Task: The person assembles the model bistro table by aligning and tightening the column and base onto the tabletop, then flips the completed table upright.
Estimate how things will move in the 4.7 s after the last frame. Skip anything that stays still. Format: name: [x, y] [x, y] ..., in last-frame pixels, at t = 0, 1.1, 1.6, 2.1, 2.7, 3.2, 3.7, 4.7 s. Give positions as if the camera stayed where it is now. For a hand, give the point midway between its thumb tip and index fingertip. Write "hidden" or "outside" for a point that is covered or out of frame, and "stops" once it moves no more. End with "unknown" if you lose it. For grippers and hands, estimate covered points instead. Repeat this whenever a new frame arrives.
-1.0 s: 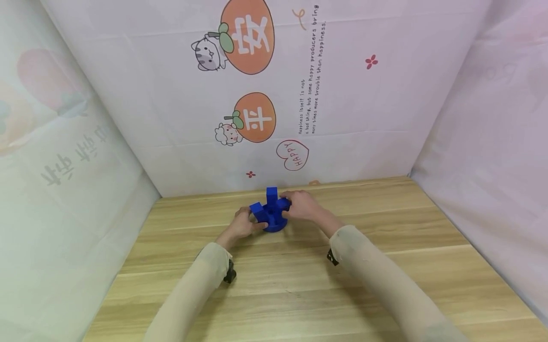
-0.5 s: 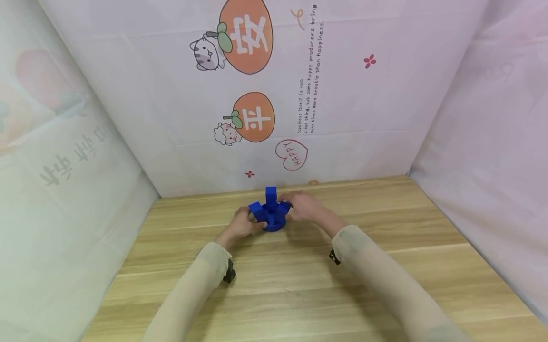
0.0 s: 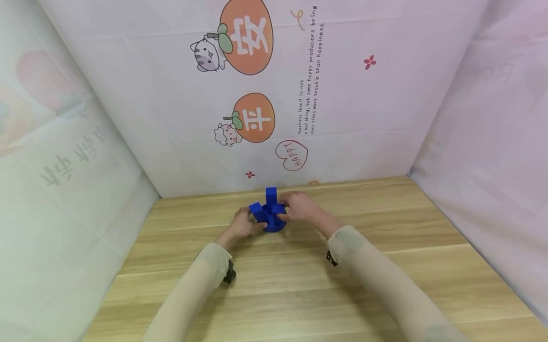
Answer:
right hand: [283, 209] [280, 206] [286, 206] [287, 208] [286, 210] [287, 211] [287, 212] [292, 222]

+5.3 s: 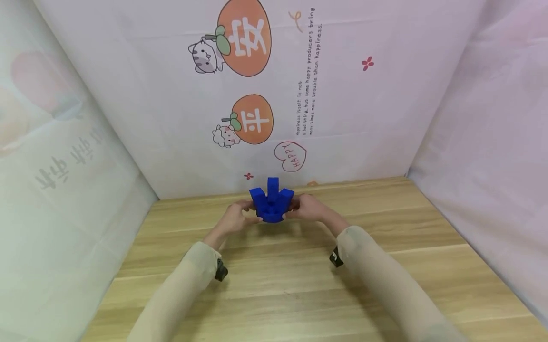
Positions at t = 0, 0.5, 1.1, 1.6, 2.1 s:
blue round model tabletop with legs: [272, 211] [274, 205] [273, 198] stops
blue block-shaped table leg: [284, 199] [286, 191] [284, 180] [284, 181] hidden
left hand: [266, 213] [265, 210] [265, 204] stops
right hand: [290, 214] [290, 206] [291, 198] stops

